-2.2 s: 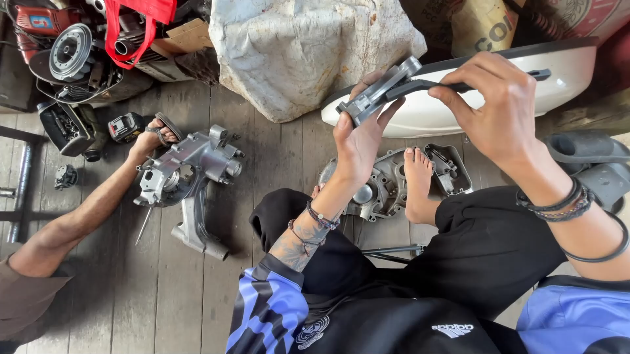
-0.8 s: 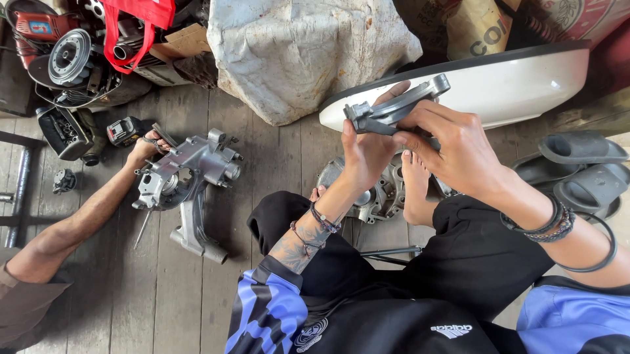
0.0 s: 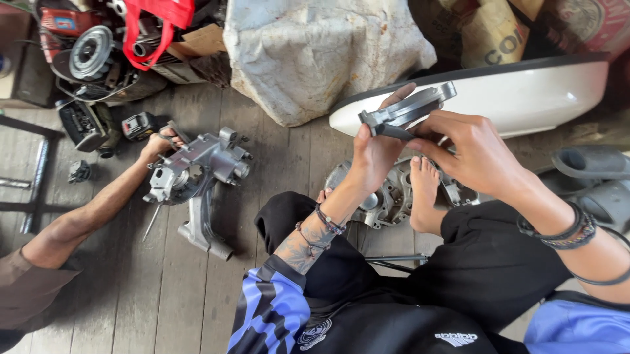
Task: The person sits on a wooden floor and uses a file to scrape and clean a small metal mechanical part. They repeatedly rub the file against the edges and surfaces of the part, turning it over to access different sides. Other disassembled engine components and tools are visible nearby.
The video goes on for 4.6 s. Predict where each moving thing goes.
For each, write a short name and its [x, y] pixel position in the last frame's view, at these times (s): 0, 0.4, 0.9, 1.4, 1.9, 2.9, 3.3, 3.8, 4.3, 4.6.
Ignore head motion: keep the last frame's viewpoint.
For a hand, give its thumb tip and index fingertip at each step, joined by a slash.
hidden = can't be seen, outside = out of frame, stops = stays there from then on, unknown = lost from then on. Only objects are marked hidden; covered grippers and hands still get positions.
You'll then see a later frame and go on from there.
curved metal brake shoe: [407, 109] [398, 105] [389, 105] [405, 118] [411, 129] [415, 132] [405, 135] [397, 137] [393, 129] [398, 127]
black-handled wire brush: [413, 136] [409, 138] [430, 115] [487, 99] [502, 113] [482, 115] [467, 127] [471, 115] [443, 124] [452, 119]
left hand: [366, 125]/[414, 86] [365, 126]/[404, 81] [381, 113]/[404, 134] [423, 128]/[397, 122] [420, 133]/[403, 133] [427, 143]/[413, 136] [428, 146]/[415, 128] [415, 139]/[410, 134] [422, 139]/[410, 124] [413, 129]/[414, 123]
right hand: [412, 143]/[423, 145] [413, 145]/[420, 145] [434, 120]/[439, 124] [477, 92]/[489, 107] [476, 103]/[493, 119] [434, 145]/[462, 117] [425, 162]/[447, 127] [424, 150]/[449, 116] [403, 159]/[426, 126] [413, 151]/[436, 118]

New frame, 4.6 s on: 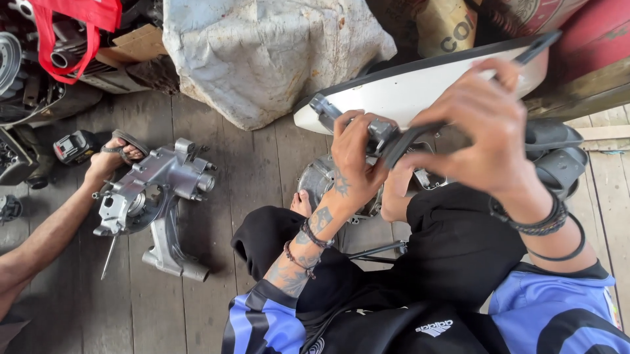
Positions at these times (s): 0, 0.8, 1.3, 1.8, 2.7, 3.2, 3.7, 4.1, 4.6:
curved metal brake shoe: [375, 135] [376, 137] [376, 139] [382, 143] [385, 145] [380, 143] stops
black-handled wire brush: [433, 126] [432, 131] [429, 137] [441, 137] [454, 126] [434, 143] [429, 147] [450, 124] [434, 144]
left hand: [391, 136]/[391, 129] [403, 145]/[397, 129] [405, 147]/[397, 132] [408, 150]/[403, 135] [402, 142]/[404, 136] [407, 144]/[400, 133] [409, 154]/[398, 136] [395, 135]/[399, 131] [408, 146]/[401, 135]
right hand: [397, 163]/[415, 124] [391, 170]/[412, 130] [387, 177]/[407, 137] [395, 174]/[418, 132] [410, 169]/[430, 125] [391, 181]/[414, 142] [387, 183]/[413, 145] [402, 161]/[430, 118] [391, 183]/[413, 144]

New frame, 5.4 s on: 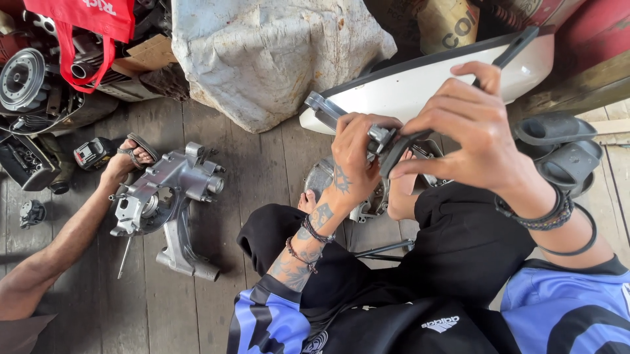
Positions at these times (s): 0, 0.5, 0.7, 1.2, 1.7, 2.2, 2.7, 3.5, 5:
black-handled wire brush: [425, 134] [428, 135] [442, 116] [430, 125] [423, 137] [430, 127] [443, 113] [440, 117] [434, 125]
left hand: [405, 143]/[396, 129] [404, 139]/[396, 129] [394, 131]/[398, 128] [393, 132]/[397, 127] [406, 147]/[396, 130] [395, 132]/[396, 127] [387, 133]/[394, 124] [384, 135]/[396, 127] [398, 134]/[398, 129]
right hand: [387, 173]/[408, 134] [389, 171]/[408, 134] [402, 156]/[426, 114] [393, 162]/[410, 124] [385, 176]/[404, 139] [391, 165]/[408, 125] [400, 152]/[425, 112] [398, 155]/[418, 115] [393, 162]/[415, 124]

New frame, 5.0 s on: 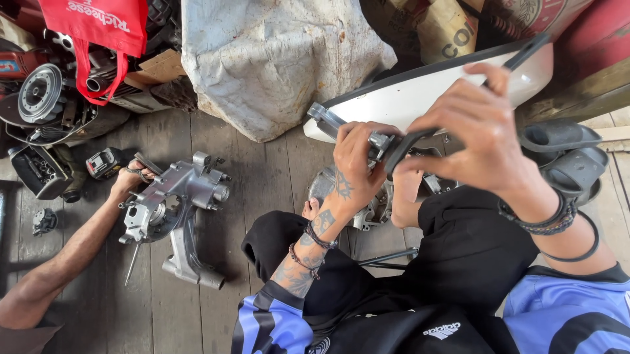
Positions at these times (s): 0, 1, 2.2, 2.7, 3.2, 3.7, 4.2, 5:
curved metal brake shoe: [375, 145] [377, 140] [378, 141] [381, 141] [378, 137] [384, 138] stops
black-handled wire brush: [430, 132] [434, 127] [440, 123] [441, 123] [436, 123] [444, 120] [430, 140] [437, 132]
left hand: [397, 141]/[396, 136] [384, 141]/[394, 132] [386, 142]/[393, 130] [385, 147]/[397, 132] [378, 150]/[393, 127] [397, 142]/[399, 129] [402, 145]/[401, 132] [383, 154]/[401, 131]
right hand: [392, 168]/[412, 131] [394, 160]/[413, 127] [398, 163]/[418, 125] [399, 161]/[420, 125] [395, 160]/[420, 125] [402, 160]/[426, 121] [394, 179]/[416, 142] [401, 169]/[422, 132]

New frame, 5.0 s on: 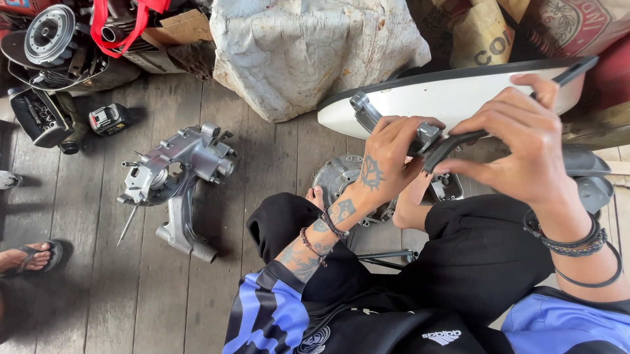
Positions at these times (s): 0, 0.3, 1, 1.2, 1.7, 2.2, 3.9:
curved metal brake shoe: [419, 136] [419, 136] [420, 137] [419, 139] [419, 136] [417, 137] outside
black-handled wire brush: [477, 135] [473, 137] [476, 135] [476, 137] [485, 127] [482, 128] [418, 261]
left hand: [411, 151]/[437, 130] [436, 140]/[437, 129] [417, 146]/[437, 129] [422, 146]/[436, 130] [418, 146]/[436, 128] [423, 140]/[435, 128] outside
right hand: [433, 167]/[460, 134] [429, 170]/[455, 138] [431, 169]/[459, 135] [434, 168]/[460, 133] [435, 163]/[462, 129] [435, 159]/[464, 128] [413, 272]/[406, 257]

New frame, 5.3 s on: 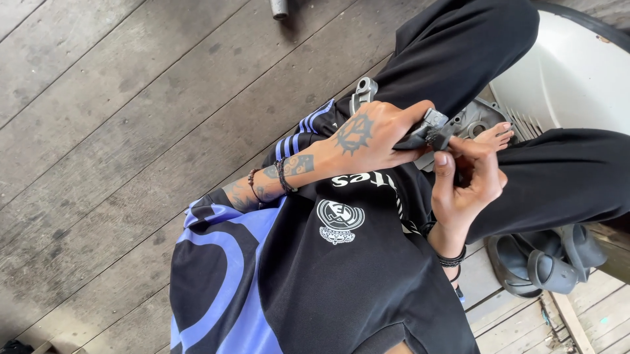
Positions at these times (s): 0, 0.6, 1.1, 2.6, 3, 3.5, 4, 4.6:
curved metal brake shoe: [417, 131] [425, 147] [425, 148] [424, 141] [423, 144] [423, 147] [422, 142] [423, 141]
black-handled wire brush: [446, 146] [475, 156] [472, 159] [449, 169] [450, 168] [453, 166] [448, 166] [445, 168]
left hand: [424, 145]/[418, 128] [428, 160]/[432, 137] [430, 160]/[433, 138] [425, 155]/[431, 136] [422, 155]/[423, 137] [421, 161]/[422, 141] [422, 152]/[421, 135] [421, 154]/[421, 135]
right hand: [442, 152]/[452, 142] [465, 161]/[477, 149] [466, 164]/[474, 153] [448, 171]/[458, 160] [447, 170]/[457, 158] [448, 168]/[459, 157] [446, 168]/[455, 159] [444, 170]/[451, 162]

